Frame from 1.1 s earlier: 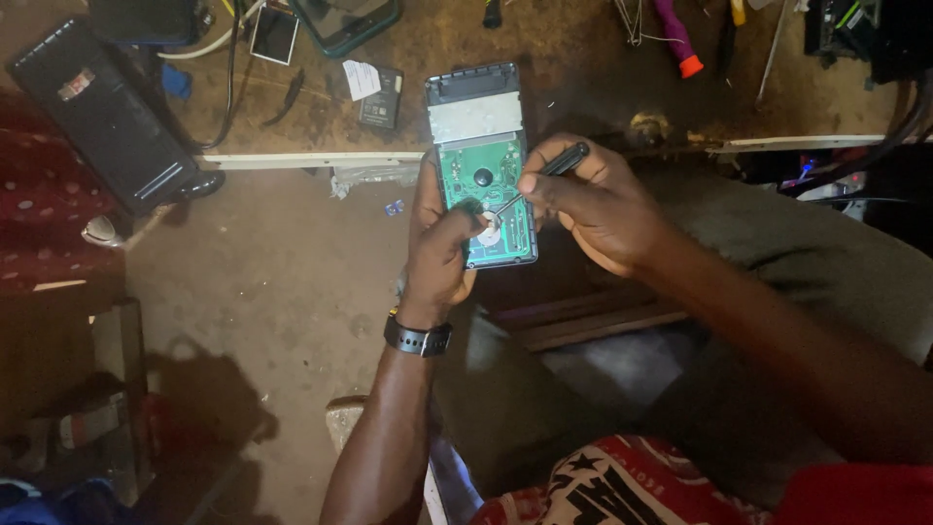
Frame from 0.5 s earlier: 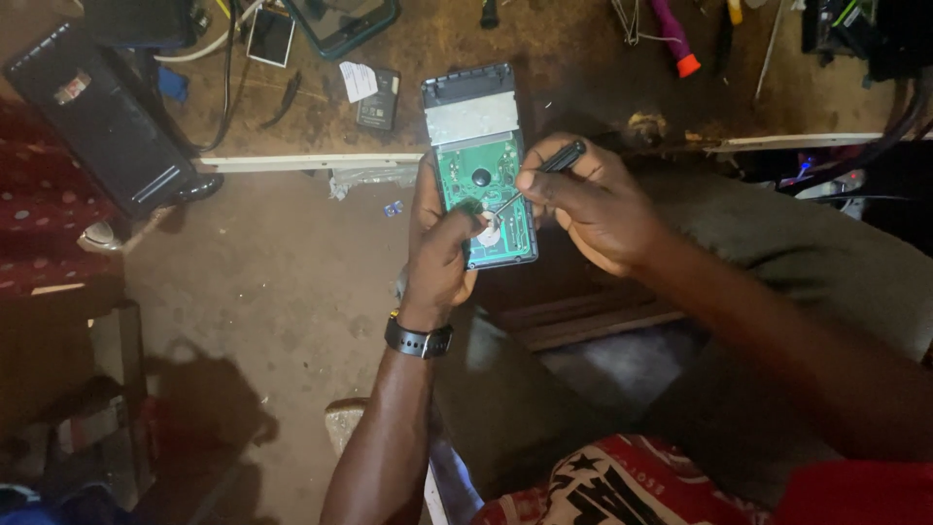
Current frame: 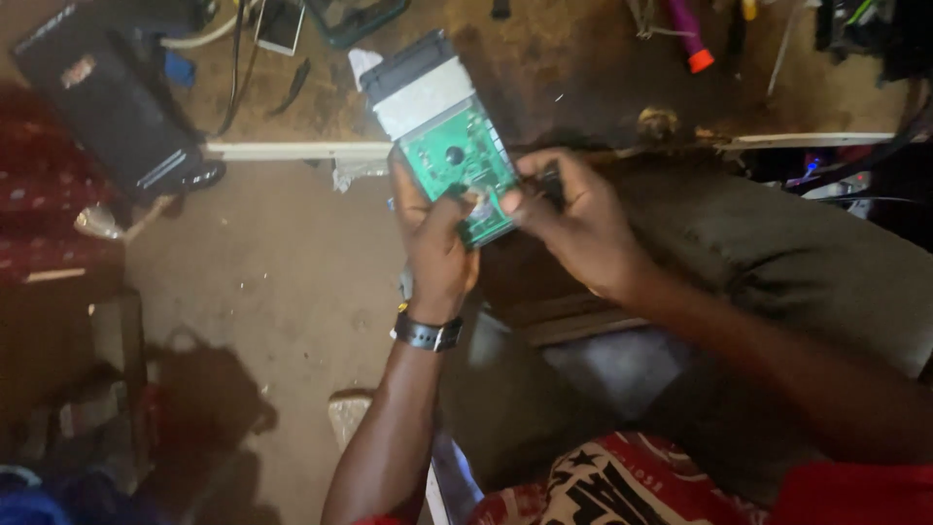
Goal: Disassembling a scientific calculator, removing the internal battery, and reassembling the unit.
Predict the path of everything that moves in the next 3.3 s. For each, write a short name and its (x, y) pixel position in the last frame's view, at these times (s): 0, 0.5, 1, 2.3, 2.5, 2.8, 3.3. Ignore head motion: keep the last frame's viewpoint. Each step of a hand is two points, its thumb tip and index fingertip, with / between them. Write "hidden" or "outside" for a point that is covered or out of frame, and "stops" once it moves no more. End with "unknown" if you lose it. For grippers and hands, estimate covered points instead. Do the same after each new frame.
opened calculator with green circuit board: (445, 140) (448, 151) (442, 147) (372, 148) stops
small black-handled screwdriver: (544, 181) (535, 192) (540, 190) (541, 150) (517, 142) (480, 135) (466, 128)
silver coin cell battery: (480, 209) (484, 219) (487, 216) (503, 159) (488, 148) (467, 131) (436, 107)
left hand: (469, 201)/(411, 140) (479, 203)/(428, 137) (474, 201)/(425, 136) (415, 189)/(342, 128) (401, 189)/(321, 128) (401, 192)/(333, 135) (398, 195)/(340, 135)
right hand: (514, 200)/(516, 174) (484, 215)/(497, 205) (500, 218)/(514, 172) (507, 166)/(508, 140) (505, 149)/(508, 131) (500, 136)/(487, 111) (464, 124)/(445, 102)

